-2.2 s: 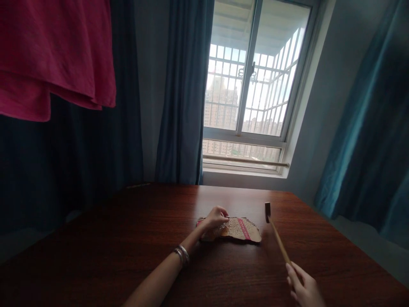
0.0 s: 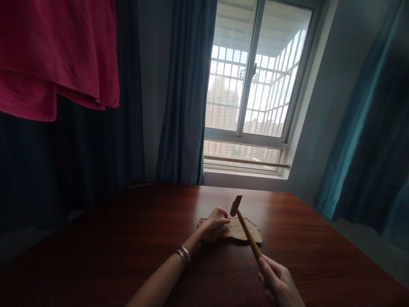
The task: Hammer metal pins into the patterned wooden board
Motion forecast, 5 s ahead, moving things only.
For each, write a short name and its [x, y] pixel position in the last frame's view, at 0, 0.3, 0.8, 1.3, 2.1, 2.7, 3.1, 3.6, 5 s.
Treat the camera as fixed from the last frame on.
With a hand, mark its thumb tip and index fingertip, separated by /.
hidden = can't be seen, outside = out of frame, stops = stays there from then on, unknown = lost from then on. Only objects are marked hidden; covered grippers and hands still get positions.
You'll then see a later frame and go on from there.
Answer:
wooden-handled hammer: [249, 236] [249, 236] [248, 235] [246, 236] [251, 236] [210, 240] [177, 249] [149, 254] [148, 257]
left hand: [230, 221]/[229, 220] [230, 220]/[229, 220] [230, 221]/[229, 220] [230, 220]/[229, 221] [225, 211]/[226, 206] [212, 218]/[206, 223] [182, 222]/[179, 226] [163, 230]/[159, 233] [161, 236]/[159, 230]
right hand: [258, 258]/[253, 263] [257, 257]/[253, 264] [256, 257]/[252, 266] [256, 257]/[252, 266] [258, 262]/[254, 253] [214, 277]/[212, 276] [172, 292]/[175, 276] [239, 239]/[240, 229] [233, 223]/[233, 221]

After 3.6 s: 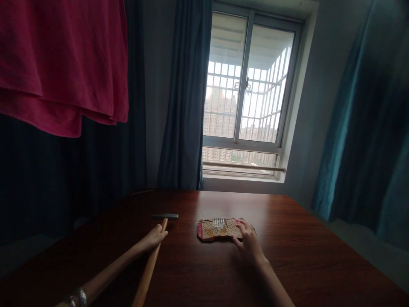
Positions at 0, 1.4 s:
right hand: [235, 235]/[236, 226] [230, 223]/[231, 221]

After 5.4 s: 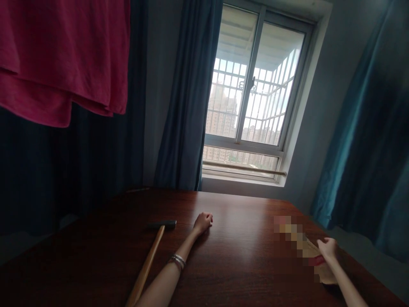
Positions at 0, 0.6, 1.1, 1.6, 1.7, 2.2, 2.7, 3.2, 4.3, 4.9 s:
patterned brown board with red stripes: [305, 246] [307, 245] [307, 245] [290, 240] [288, 239] [229, 218] [196, 214] [194, 215] [198, 219] [199, 220]
left hand: [212, 214]/[213, 222] [215, 228]/[217, 224] [214, 229]/[217, 225] [211, 226]/[213, 224] [208, 224]/[210, 223] [196, 212]/[198, 208] [193, 211]/[190, 201] [187, 213]/[183, 203] [188, 211]/[190, 210] [188, 209]/[190, 210]
right hand: [316, 232]/[317, 227] [249, 255]/[245, 246] [301, 243]/[320, 238] unknown

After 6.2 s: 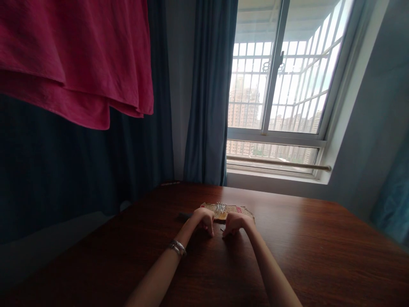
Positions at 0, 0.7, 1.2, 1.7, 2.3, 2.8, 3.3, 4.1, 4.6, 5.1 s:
bunch of metal pins: [220, 208] [221, 208] [222, 208] [221, 207] [221, 208] [221, 207] [222, 209] [222, 207] [221, 218] [220, 230]
left hand: [212, 237]/[208, 230] [217, 207]/[219, 206] [218, 206]/[219, 207] [219, 212]/[217, 214] [214, 237]/[210, 232] [218, 206]/[217, 199] [219, 207]/[220, 207] [221, 203]/[221, 205] [214, 233]/[210, 230] [221, 208]/[222, 204]
right hand: [225, 228]/[228, 231] [224, 209]/[225, 206] [226, 208]/[226, 205] [227, 209]/[227, 209] [223, 227]/[224, 228] [222, 208]/[223, 203] unknown

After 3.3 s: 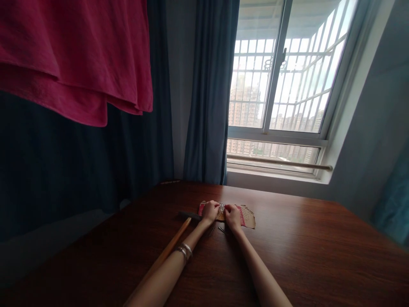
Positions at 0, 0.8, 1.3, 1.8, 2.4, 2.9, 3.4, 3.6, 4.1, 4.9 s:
wooden-handled hammer: [170, 246] [170, 246] [170, 246] [170, 246] [170, 246] [170, 246] [170, 246] [170, 246] [170, 246] [163, 256]
bunch of metal pins: [222, 208] [223, 207] [222, 217] [220, 230] [220, 230] [220, 230] [220, 230] [218, 230] [216, 231] [210, 233]
left hand: [219, 206]/[220, 206] [221, 203]/[221, 204] [214, 233]/[210, 230] [221, 207]/[222, 204] [220, 206]/[222, 208] [220, 206]/[222, 207] [214, 228]/[211, 227] [214, 236]/[209, 234] [215, 225]/[209, 229] [184, 232]/[183, 229]

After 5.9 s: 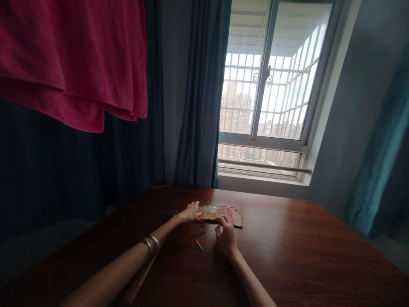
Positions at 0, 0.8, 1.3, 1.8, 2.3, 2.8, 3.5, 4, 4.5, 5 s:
patterned brown board with red stripes: [217, 215] [218, 214] [218, 214] [222, 213] [252, 247] [250, 245] [247, 244] stops
left hand: [201, 214]/[200, 205] [215, 202]/[212, 204] [217, 203]/[214, 206] [218, 205]/[218, 204] [250, 234]/[249, 232] [248, 233]/[244, 232] [242, 228]/[240, 230] [233, 227]/[232, 226] [204, 241]/[196, 244] [197, 247]/[197, 244]
right hand: [220, 226]/[216, 220] [227, 224]/[223, 222] [227, 225]/[224, 223] [233, 222]/[228, 215] [264, 225]/[260, 219] [255, 232]/[254, 232] [254, 231]/[253, 234] [255, 231]/[254, 229] [263, 228]/[259, 225] [263, 230]/[259, 226]

